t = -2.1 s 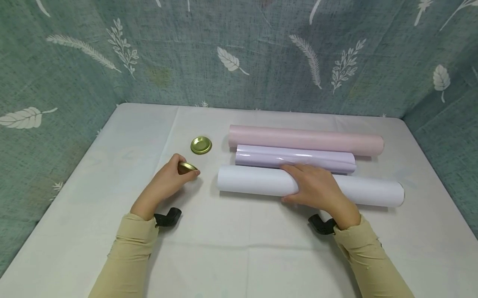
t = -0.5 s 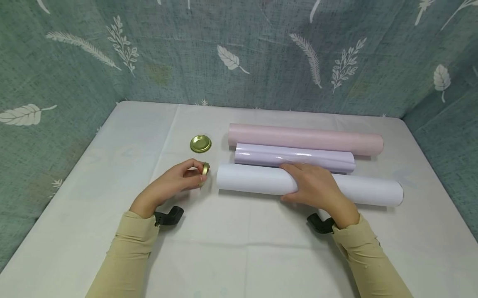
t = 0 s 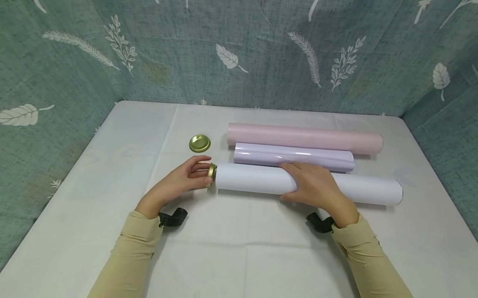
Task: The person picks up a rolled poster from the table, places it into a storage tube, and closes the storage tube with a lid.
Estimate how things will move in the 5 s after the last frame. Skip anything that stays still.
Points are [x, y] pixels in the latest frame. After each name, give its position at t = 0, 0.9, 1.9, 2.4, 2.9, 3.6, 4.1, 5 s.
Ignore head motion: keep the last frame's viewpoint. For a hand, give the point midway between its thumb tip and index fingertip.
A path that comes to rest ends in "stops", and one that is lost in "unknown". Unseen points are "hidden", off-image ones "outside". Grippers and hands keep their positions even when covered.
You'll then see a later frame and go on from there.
left hand: [202, 169] [208, 170] [208, 172] stops

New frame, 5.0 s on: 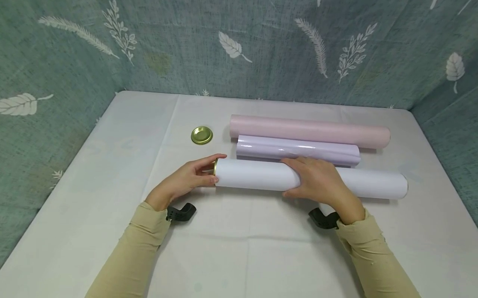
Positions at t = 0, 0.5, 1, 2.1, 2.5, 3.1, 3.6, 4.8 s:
gold metal lid: [215, 170] [216, 169] [214, 169] [215, 182] stops
glossy lavender rolled poster: [298, 151] [298, 151] [298, 151] [298, 151] [298, 151] [298, 151] [298, 151] [288, 157]
left hand: [212, 168] [213, 167] [211, 167] [212, 158] [212, 138] [222, 148] stops
right hand: [273, 178] [274, 178] [273, 179] [278, 181] [279, 177] [276, 156] [279, 127] [281, 131]

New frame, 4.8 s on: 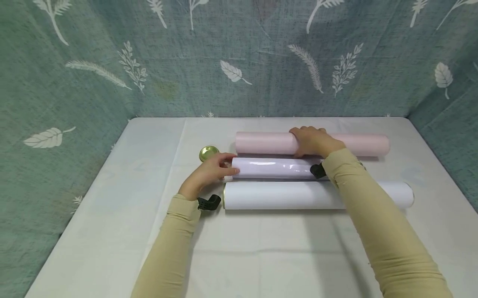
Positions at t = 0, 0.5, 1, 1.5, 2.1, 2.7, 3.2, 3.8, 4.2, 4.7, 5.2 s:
glossy lavender rolled poster: [291, 168] [292, 170] [293, 170] [275, 160] [247, 153] [231, 152] [220, 152] [210, 150] [192, 145] [168, 142] [168, 141]
pink storage tube: [312, 144] [310, 134] [316, 139] [320, 149] [316, 154] [314, 158] [315, 158] [315, 158] [316, 158] [317, 158] [321, 157]
left hand: [229, 164] [231, 164] [234, 167] [215, 147] [191, 137] [197, 143] [190, 140] [192, 140] [179, 138] [154, 137] [151, 137]
right hand: [283, 144] [284, 133] [295, 139] [301, 149] [294, 155] [291, 158] unknown

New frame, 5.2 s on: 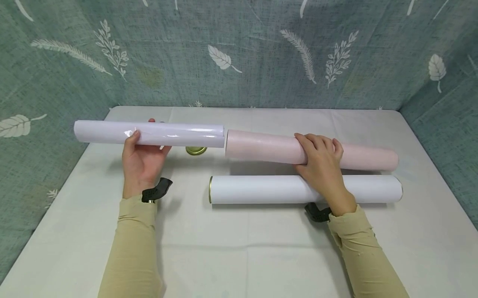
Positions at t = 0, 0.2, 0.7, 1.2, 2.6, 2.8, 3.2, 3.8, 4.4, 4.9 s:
glossy lavender rolled poster: [149, 133] [155, 133] [158, 134] [163, 135] [181, 137] [187, 137] [193, 138] [194, 136] [198, 138] [202, 139]
left hand: [132, 128] [136, 127] [137, 127] [143, 128] [158, 128] [159, 129] [153, 129] [140, 126] [135, 128] [136, 128]

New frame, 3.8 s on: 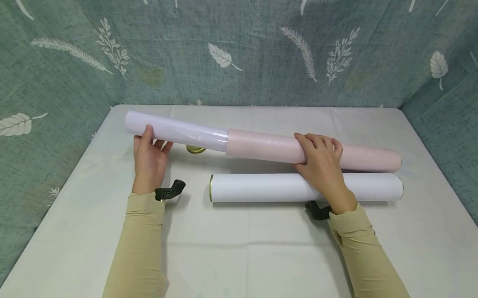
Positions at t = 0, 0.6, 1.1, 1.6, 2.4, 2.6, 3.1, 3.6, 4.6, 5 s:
glossy lavender rolled poster: [194, 135] [198, 137] [203, 138] [204, 140] [214, 141] [216, 141] [219, 142] [222, 142] [217, 143] [217, 144]
left hand: [141, 125] [136, 126] [137, 126] [135, 126] [148, 124] [151, 125] [153, 124] [159, 125] [176, 128] [177, 130]

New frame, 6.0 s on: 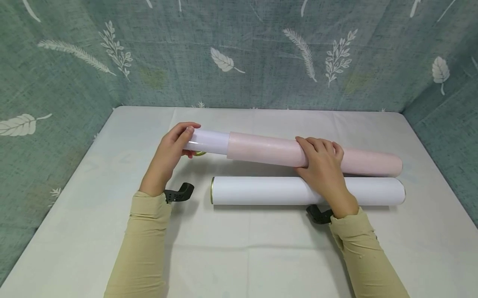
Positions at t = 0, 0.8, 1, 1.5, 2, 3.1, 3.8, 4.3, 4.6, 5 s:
left hand: [187, 128] [201, 134] [205, 138] [203, 136] [200, 138] [209, 142] [211, 151] [214, 152] stops

